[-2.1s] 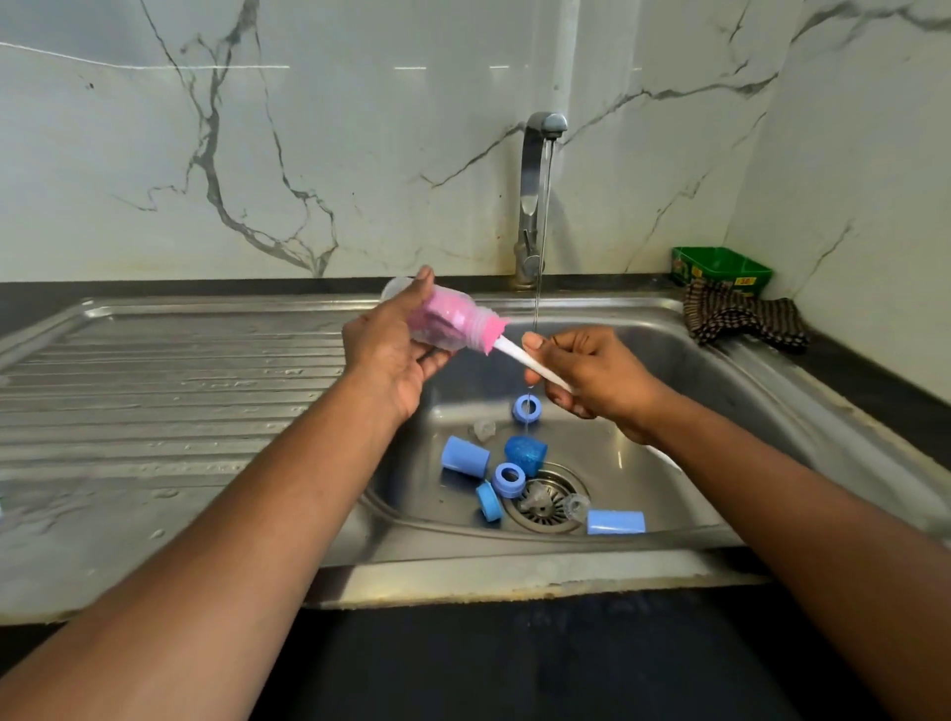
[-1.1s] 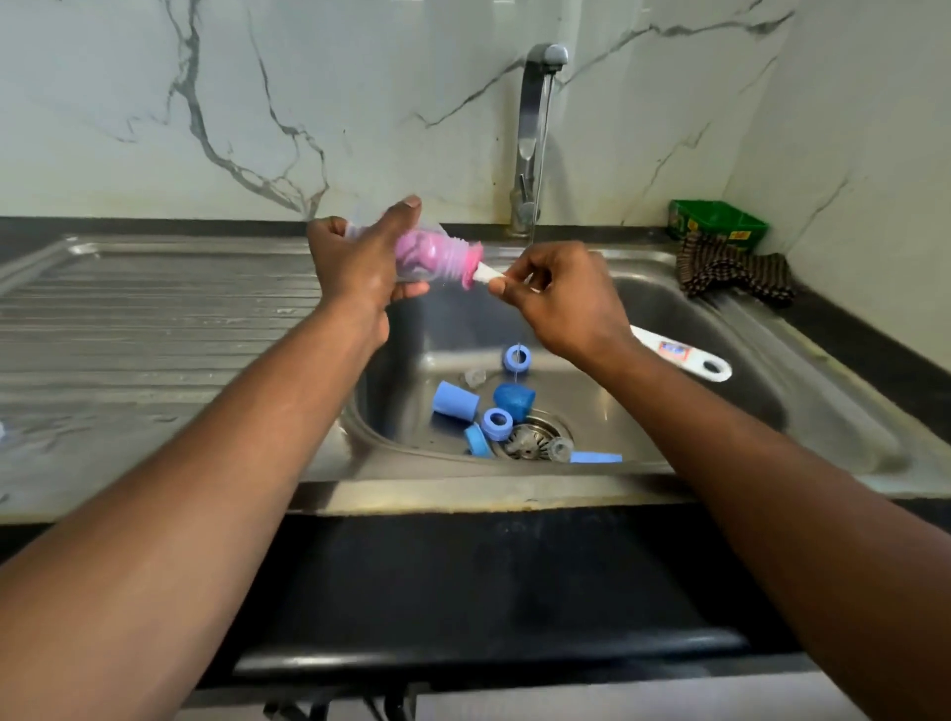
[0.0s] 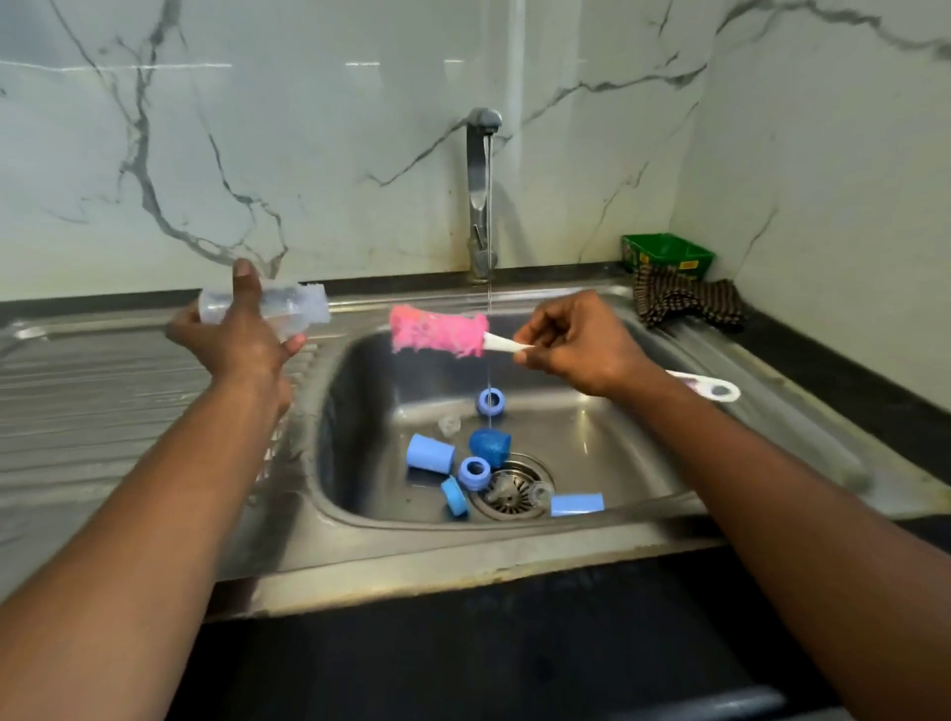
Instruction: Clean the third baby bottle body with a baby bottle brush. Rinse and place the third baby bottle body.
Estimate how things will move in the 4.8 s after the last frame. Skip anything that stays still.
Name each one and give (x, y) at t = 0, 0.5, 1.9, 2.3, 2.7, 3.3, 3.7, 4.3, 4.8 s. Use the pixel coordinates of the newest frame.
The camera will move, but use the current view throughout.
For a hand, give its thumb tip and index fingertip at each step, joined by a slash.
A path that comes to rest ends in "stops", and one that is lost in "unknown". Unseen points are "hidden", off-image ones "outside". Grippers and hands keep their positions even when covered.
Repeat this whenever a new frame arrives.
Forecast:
clear baby bottle body: (267, 308) (443, 292) (476, 300) (494, 320) (495, 317) (499, 321) (443, 303) (452, 331) (269, 362)
pink sponge bottle brush with white handle: (508, 345) (635, 283) (541, 293) (538, 290) (534, 289) (542, 311) (561, 311) (555, 308) (425, 346)
left hand: (246, 260)/(220, 300) (444, 262)/(446, 296) (454, 307)/(502, 324) (478, 340)/(509, 352) (468, 326)/(500, 351) (445, 319)/(463, 351) (425, 292)/(472, 326) (486, 343)/(452, 298) (299, 359)/(242, 312)
right hand: (517, 361)/(519, 352) (599, 257)/(599, 285) (480, 296)/(508, 303) (483, 325)/(509, 306) (478, 328)/(520, 305) (484, 336)/(503, 306) (504, 312)/(544, 303) (536, 314)/(547, 319) (394, 379)/(428, 378)

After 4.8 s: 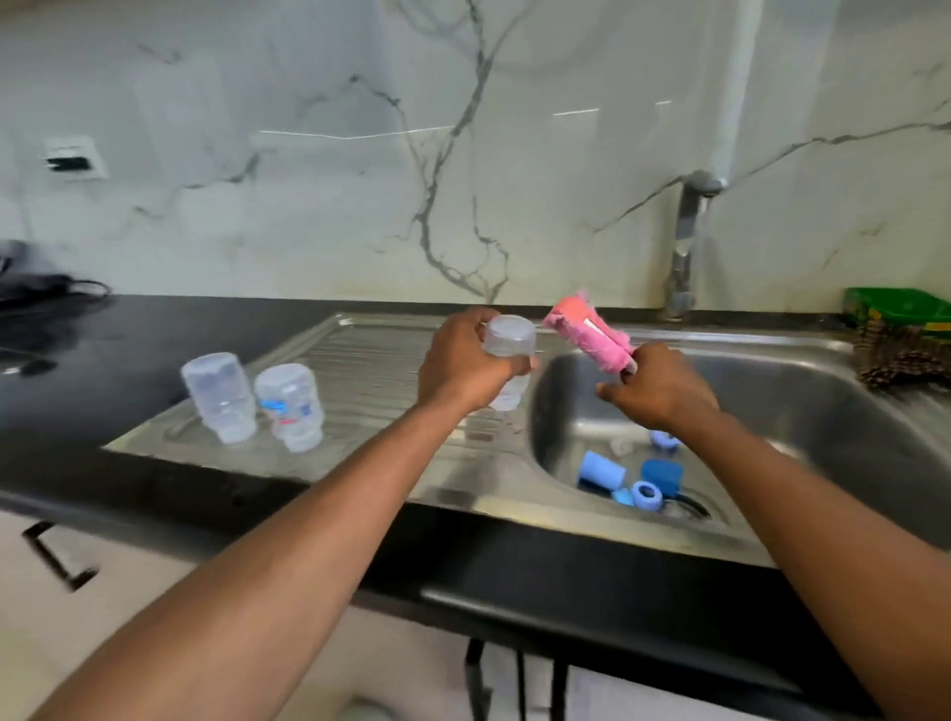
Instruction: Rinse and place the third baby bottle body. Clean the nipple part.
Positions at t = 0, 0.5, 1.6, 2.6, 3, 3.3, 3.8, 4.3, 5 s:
clear baby bottle body: (508, 360) (373, 333) (363, 413) (359, 418) (358, 420) (358, 420) hidden hidden hidden
pink sponge bottle brush with white handle: (627, 366) (457, 367) (452, 386) (482, 379) (744, 389) (756, 420) (760, 419) (788, 359) (724, 345)
clear silicone bottle nipple: (673, 513) (673, 513) (673, 513) (673, 513) (673, 513) (673, 513) (679, 423) (684, 335) (681, 332)
left hand: (539, 359)/(506, 322) (384, 342)/(352, 300) (380, 397)/(338, 350) (434, 386)/(415, 338) (655, 426)/(652, 403) (682, 485)/(689, 487) (693, 488)/(693, 477) (677, 328)/(681, 339) (687, 334)/(689, 343)
right hand: (597, 388)/(626, 392) (451, 373)/(448, 351) (435, 388)/(439, 371) (463, 381)/(470, 365) (696, 400)/(710, 388) (716, 417)/(727, 403) (714, 412)/(737, 393) (771, 333)/(762, 332) (711, 338)/(707, 301)

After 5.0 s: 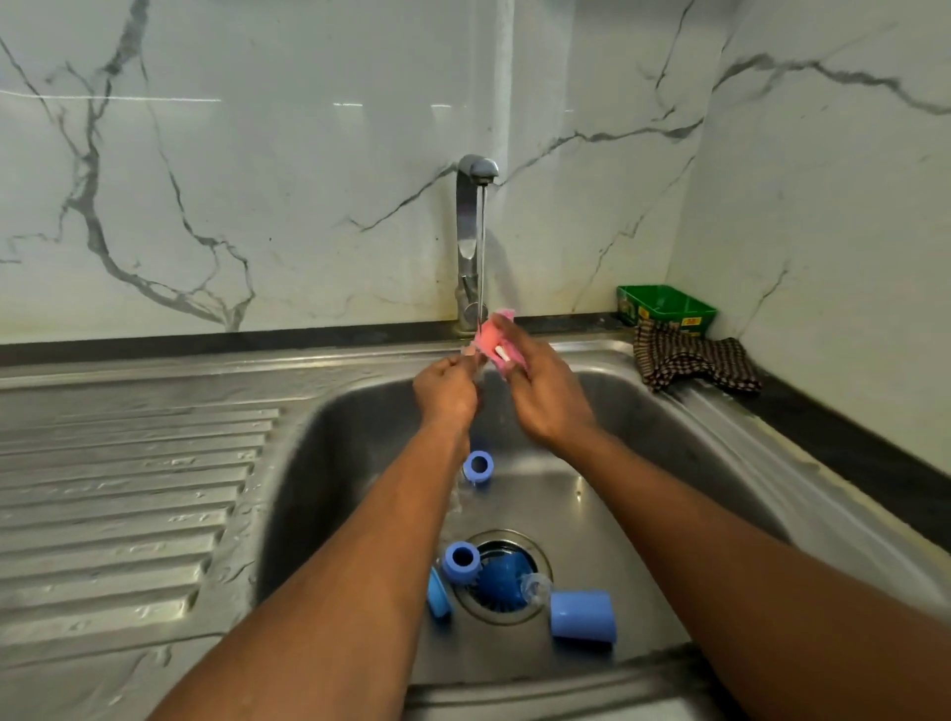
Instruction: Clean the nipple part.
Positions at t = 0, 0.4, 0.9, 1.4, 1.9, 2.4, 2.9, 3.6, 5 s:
pink sponge bottle brush with white handle: (520, 364) (540, 408) (536, 405) (521, 407) (500, 369) (512, 358) (533, 397) (547, 400) (504, 326)
clear silicone bottle nipple: (473, 354) (472, 343) (471, 342) (471, 341) (465, 367) (474, 350) (469, 341) (468, 333) (469, 343)
left hand: (480, 354)/(483, 365) (476, 338)/(485, 343) (473, 333)/(475, 339) (473, 338)/(478, 340) (456, 362)/(460, 366) (475, 337)/(482, 352) (450, 330)/(466, 340) (463, 331)/(469, 337) (465, 336)/(477, 346)
right hand: (505, 358)/(496, 312) (488, 334)/(488, 328) (485, 335)/(483, 343) (484, 340)/(479, 358) (462, 389)/(465, 331) (473, 352)/(482, 334) (463, 349)/(493, 335) (487, 328)/(509, 343) (492, 337)/(480, 317)

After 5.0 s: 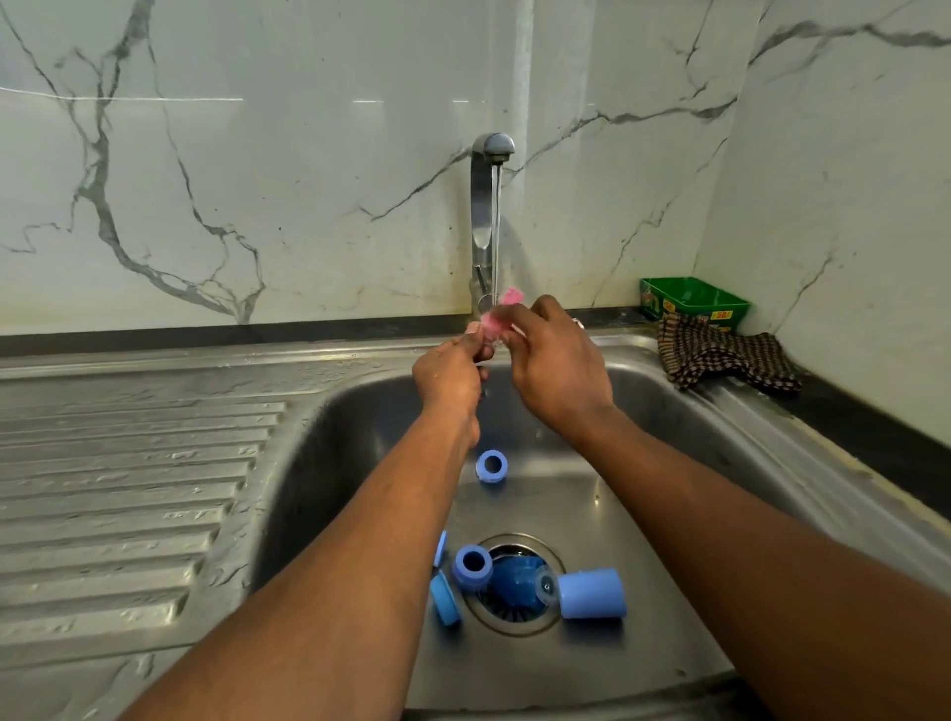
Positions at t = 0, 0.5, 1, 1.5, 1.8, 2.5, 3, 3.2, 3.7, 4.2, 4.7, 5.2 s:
pink sponge bottle brush with white handle: (520, 318) (529, 327) (580, 394) (567, 387) (585, 407) (594, 366) (555, 381) (558, 377) (531, 381) (529, 389) (538, 373) (601, 364)
clear silicone bottle nipple: (483, 336) (492, 337) (501, 344) (485, 342) (502, 345) (500, 321) (500, 375) (499, 374) (491, 382) (483, 385) (488, 369) (494, 350)
left hand: (479, 329)/(491, 340) (472, 338)/(486, 345) (484, 332)/(498, 345) (470, 332)/(489, 349) (518, 326)/(508, 352) (524, 339)/(503, 330) (500, 382)/(508, 386) (502, 373)/(508, 374) (484, 392)/(491, 401) (486, 394)/(496, 394) (496, 378)/(498, 362) (502, 366)/(481, 335)
right hand: (508, 330)/(495, 309) (522, 322)/(515, 310) (554, 325)/(537, 333) (529, 327)/(513, 331) (547, 338)/(533, 348) (549, 330)/(556, 311) (497, 392)/(500, 362) (491, 386)/(505, 373) (483, 380)/(492, 388) (480, 388)/(490, 386) (478, 374)/(497, 369) (555, 323)/(567, 342)

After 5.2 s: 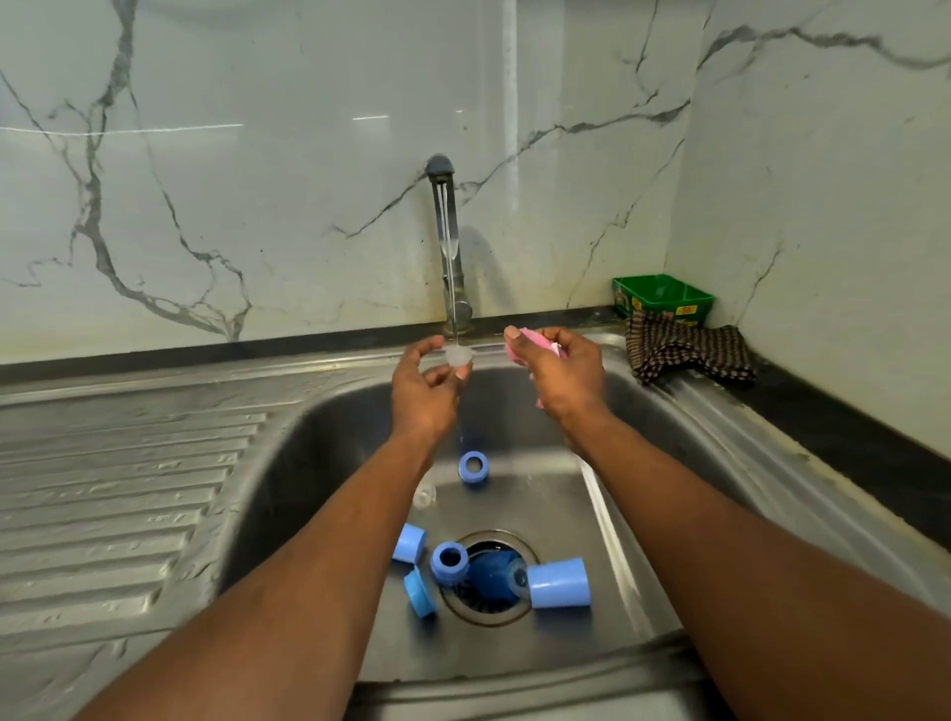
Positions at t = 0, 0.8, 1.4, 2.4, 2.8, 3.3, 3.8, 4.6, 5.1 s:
pink sponge bottle brush with white handle: (556, 366) (531, 356) (533, 363) (553, 427) (509, 367) (531, 361) (509, 369) (305, 402) (259, 451)
clear silicone bottle nipple: (458, 357) (490, 357) (489, 371) (490, 354) (463, 368) (445, 358) (454, 367) (204, 414) (114, 437)
left hand: (466, 372)/(446, 344) (490, 369)/(487, 350) (490, 376)/(496, 322) (490, 355)/(505, 354) (450, 355)/(465, 366) (433, 366)/(453, 370) (438, 358)/(455, 368) (231, 416)/(220, 411) (99, 426)/(93, 436)
right hand: (510, 329)/(524, 347) (488, 355)/(508, 356) (488, 364)/(505, 364) (498, 351)/(497, 367) (465, 383)/(472, 336) (506, 365)/(511, 336) (474, 376)/(479, 350) (233, 422)/(261, 401) (225, 451)/(219, 426)

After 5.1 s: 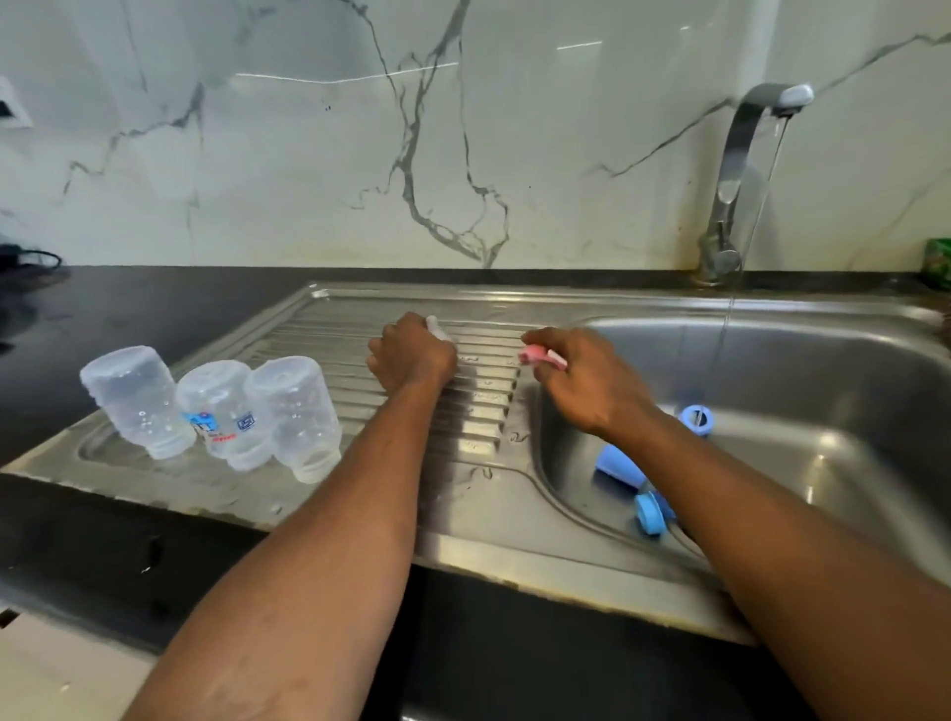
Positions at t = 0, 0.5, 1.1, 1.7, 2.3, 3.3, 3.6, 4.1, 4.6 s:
pink sponge bottle brush with white handle: (553, 358) (652, 305) (846, 427) (858, 417) (880, 326) (794, 354) (792, 320) (790, 321) (812, 388)
clear silicone bottle nipple: (649, 434) (649, 434) hidden hidden (718, 324) (733, 335) (745, 333) (743, 335) (752, 334)
left hand: (432, 318)/(420, 325) (584, 342)/(573, 317) (658, 428)/(663, 415) (662, 431)/(661, 413) (708, 324)/(726, 333) (744, 326)/(745, 343) (747, 311)/(747, 329) (738, 316)/(741, 332) (749, 323)/(752, 321)
right hand: (532, 353)/(522, 332) (615, 316)/(626, 282) (731, 425)/(740, 395) (748, 402)/(762, 376) (802, 282)/(791, 232) (736, 328)/(729, 319) (747, 307)/(752, 316) (746, 313)/(749, 316) (749, 306)/(760, 330)

